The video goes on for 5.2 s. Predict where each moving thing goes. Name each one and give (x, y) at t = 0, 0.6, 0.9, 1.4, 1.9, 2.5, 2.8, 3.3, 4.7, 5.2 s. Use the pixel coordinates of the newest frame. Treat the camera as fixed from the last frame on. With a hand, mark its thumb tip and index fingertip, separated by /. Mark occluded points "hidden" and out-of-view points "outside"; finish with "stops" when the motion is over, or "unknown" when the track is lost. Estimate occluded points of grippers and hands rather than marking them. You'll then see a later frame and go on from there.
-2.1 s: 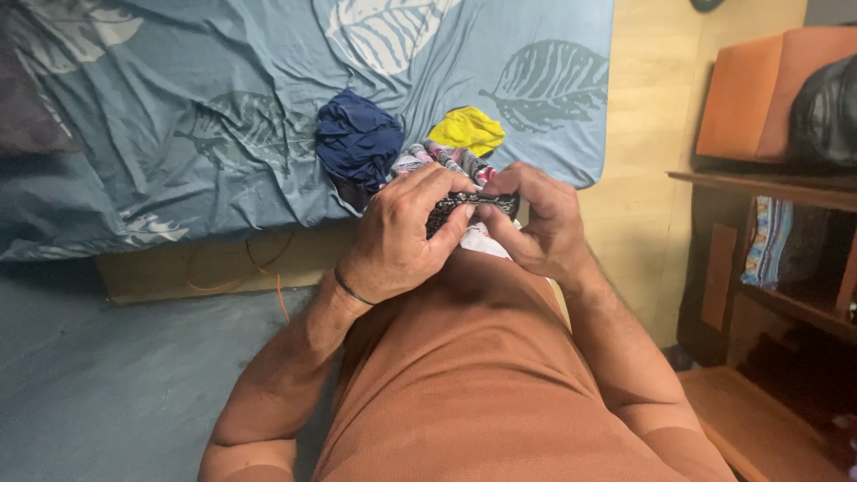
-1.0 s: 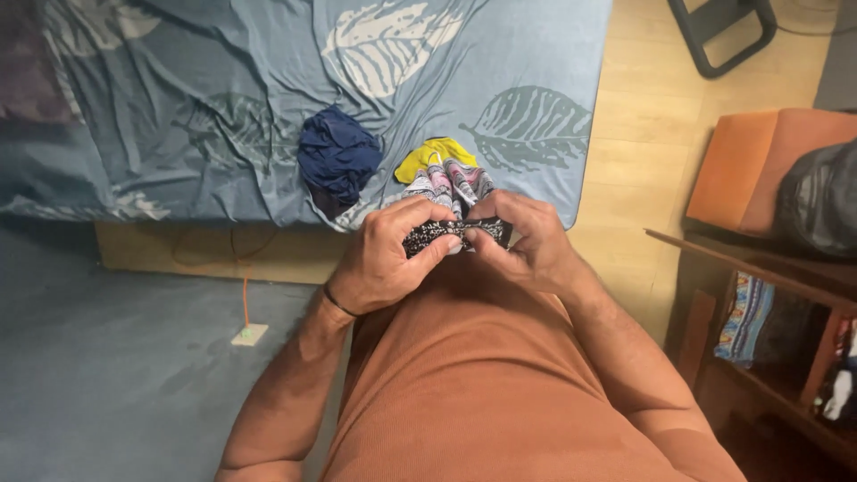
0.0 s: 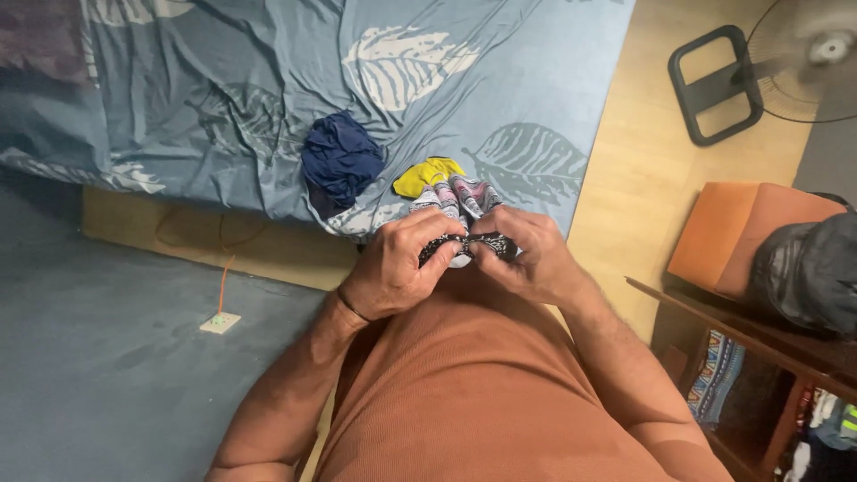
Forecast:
patterned shorts with black-and-white waistband: (465, 228) (385, 201) (359, 185) (357, 194) (360, 190) (352, 175) (351, 186) (350, 188) (356, 185) (354, 182)
left hand: (456, 241)/(468, 236) (385, 205)/(395, 198) (360, 194)/(372, 191) (350, 193)/(360, 191) (345, 186)/(350, 186) (340, 181)/(347, 183) (344, 189)/(351, 190) (341, 192)/(350, 193) (347, 188)/(357, 188) (348, 187)/(354, 186)
right hand: (472, 244)/(475, 233) (410, 211)/(418, 204) (386, 204)/(392, 196) (380, 201)/(384, 194) (372, 190)/(380, 181) (378, 184)/(389, 182) (362, 196)/(368, 191) (352, 199)/(358, 194) (361, 203)/(367, 194) (361, 190)/(367, 182)

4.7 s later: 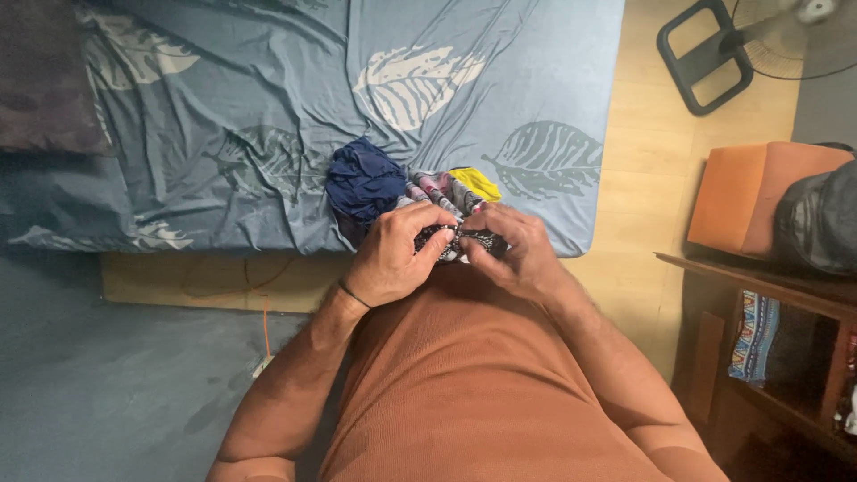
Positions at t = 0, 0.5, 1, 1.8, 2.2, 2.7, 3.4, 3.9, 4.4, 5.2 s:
patterned shorts with black-and-white waistband: (455, 224) (457, 222) (458, 222) (472, 226) (470, 211) (469, 219) (472, 214) (468, 216) (471, 215) (478, 227)
left hand: (449, 228)/(457, 227) (454, 228)/(457, 225) (450, 233)/(452, 230) (465, 218)/(468, 211) (469, 214)/(471, 206) (465, 214)/(469, 208) (467, 213)/(472, 209) (467, 213)/(473, 204) (474, 218)/(472, 211) (471, 231)/(474, 223)
right hand: (461, 240)/(465, 230) (464, 228)/(468, 220) (476, 223)/(492, 221) (475, 220)/(476, 215) (482, 218)/(487, 210) (479, 219)/(480, 211) (481, 216)/(482, 210) (487, 207)/(494, 207) (483, 220)/(483, 204) (479, 232)/(483, 226)

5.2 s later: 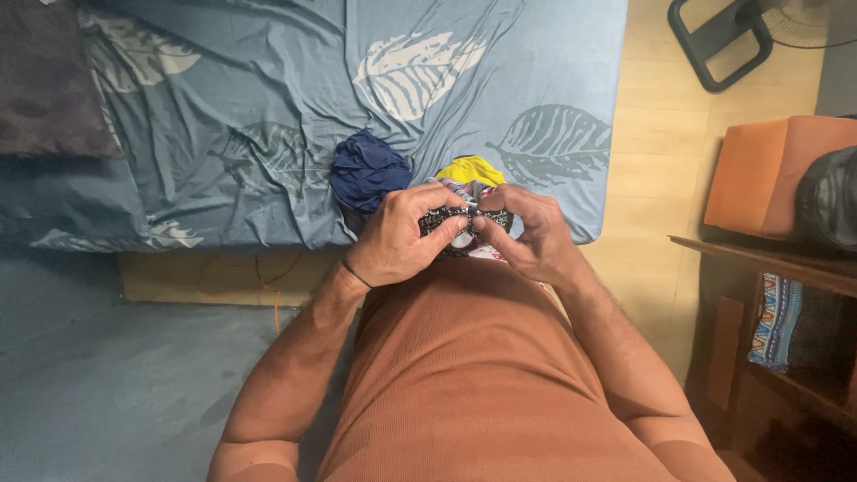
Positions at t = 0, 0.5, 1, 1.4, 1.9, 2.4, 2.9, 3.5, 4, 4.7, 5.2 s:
patterned shorts with black-and-white waistband: (471, 214) (468, 210) (471, 219) (467, 230) (459, 228) (460, 225) (457, 206) (471, 219) (473, 224) (479, 220) (482, 200)
left hand: (464, 218)/(468, 210) (469, 227)/(473, 214) (468, 225)/(473, 218) (463, 241)/(470, 233) (452, 236)/(464, 233) (456, 228)/(461, 225) (428, 200)/(433, 194) (470, 231)/(468, 224) (466, 236)/(471, 234) (471, 235)/(476, 233) (480, 219)/(480, 208)
right hand: (473, 219)/(477, 213) (486, 222)/(489, 218) (478, 230)/(481, 218) (475, 244)/(479, 237) (466, 241)/(471, 233) (469, 231)/(474, 221) (508, 203)/(515, 204) (474, 230)/(473, 224) (477, 238)/(475, 227) (485, 237)/(484, 233) (495, 214)/(490, 205)

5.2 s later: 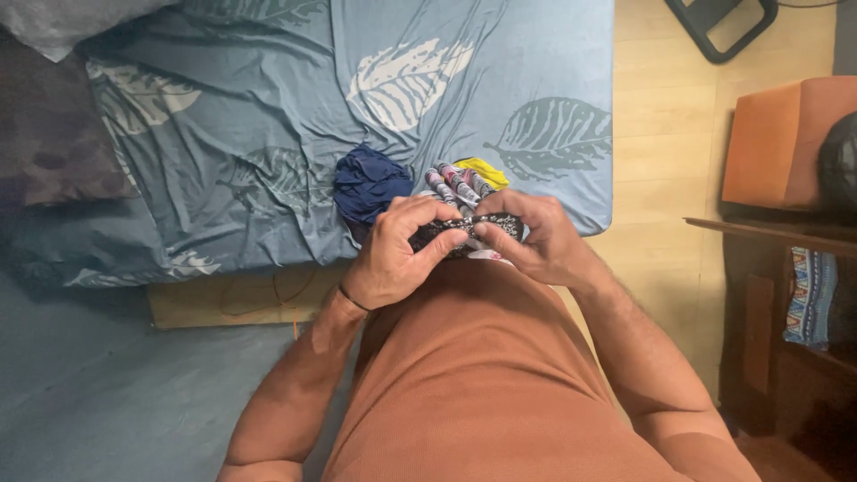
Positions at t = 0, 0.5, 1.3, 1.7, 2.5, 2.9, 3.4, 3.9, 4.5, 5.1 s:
right hand: (478, 226)/(473, 216) (476, 225)/(473, 212) (474, 236)/(477, 221) (475, 239)/(477, 228) (473, 227)/(476, 218) (482, 216)/(493, 215) (470, 229)/(472, 220) (473, 234)/(473, 228) (471, 235)/(471, 225) (466, 226)/(467, 217)

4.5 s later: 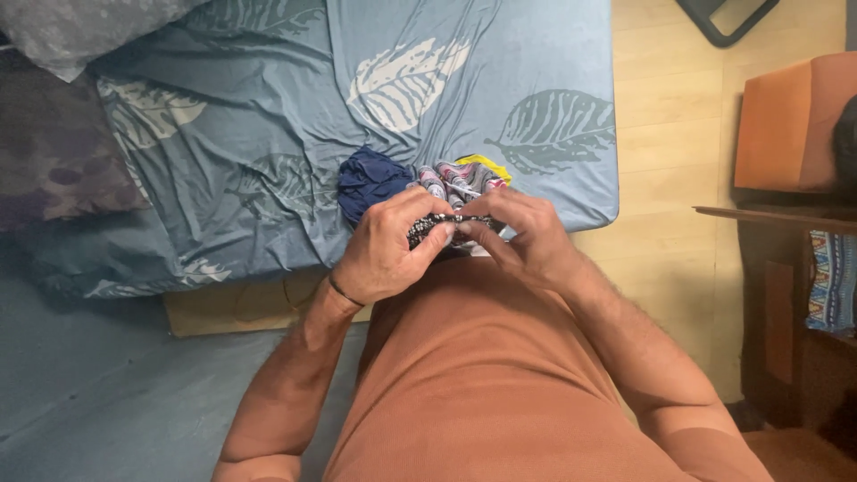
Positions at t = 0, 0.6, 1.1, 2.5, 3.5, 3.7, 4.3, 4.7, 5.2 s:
patterned shorts with black-and-white waistband: (454, 210) (451, 211) (450, 206) (448, 193) (451, 207) (452, 207) (456, 212) (456, 215) (440, 226)
left hand: (446, 223)/(454, 214) (445, 213)/(453, 206) (447, 215)/(449, 208) (421, 192)/(427, 185) (443, 216)/(449, 208) (446, 212)/(455, 205) (452, 206)/(458, 198) (452, 215)/(459, 205) (433, 211)/(438, 204)
right hand: (463, 224)/(463, 214) (458, 216)/(459, 206) (457, 212)/(460, 202) (474, 200)/(476, 197) (463, 213)/(462, 204) (464, 215)/(463, 209) (468, 212)/(463, 200) (468, 219)/(461, 209) (453, 214)/(456, 207)

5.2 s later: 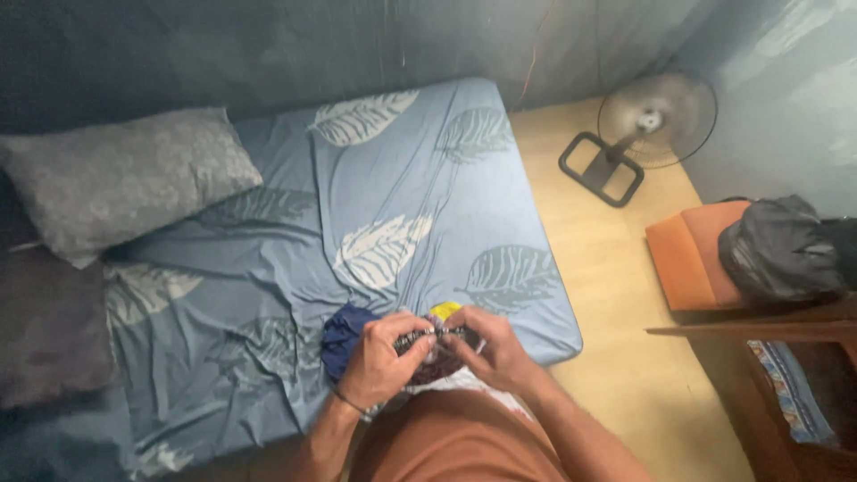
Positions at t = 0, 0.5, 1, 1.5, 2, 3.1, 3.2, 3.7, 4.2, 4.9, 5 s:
patterned shorts with black-and-white waistband: (437, 348) (433, 350) (464, 337) (474, 332) (453, 330) (483, 341) (484, 338) (474, 339) (464, 330) stops
left hand: (430, 336)/(433, 331) (430, 332)/(435, 330) (459, 319)/(462, 314) (463, 312)/(466, 307) (448, 315)/(448, 309) (465, 329)/(463, 321) (469, 326)/(465, 317) (471, 316)/(464, 307) (455, 302)/(454, 295) (459, 308)/(457, 304) (459, 306)/(456, 302)
right hand: (446, 337)/(447, 331) (444, 331)/(446, 328) (471, 316)/(473, 314) (477, 311)/(480, 313) (461, 309)/(462, 309) (486, 322)/(496, 315) (486, 322)/(484, 312) (477, 305)/(478, 312) (467, 301)/(468, 301) stops

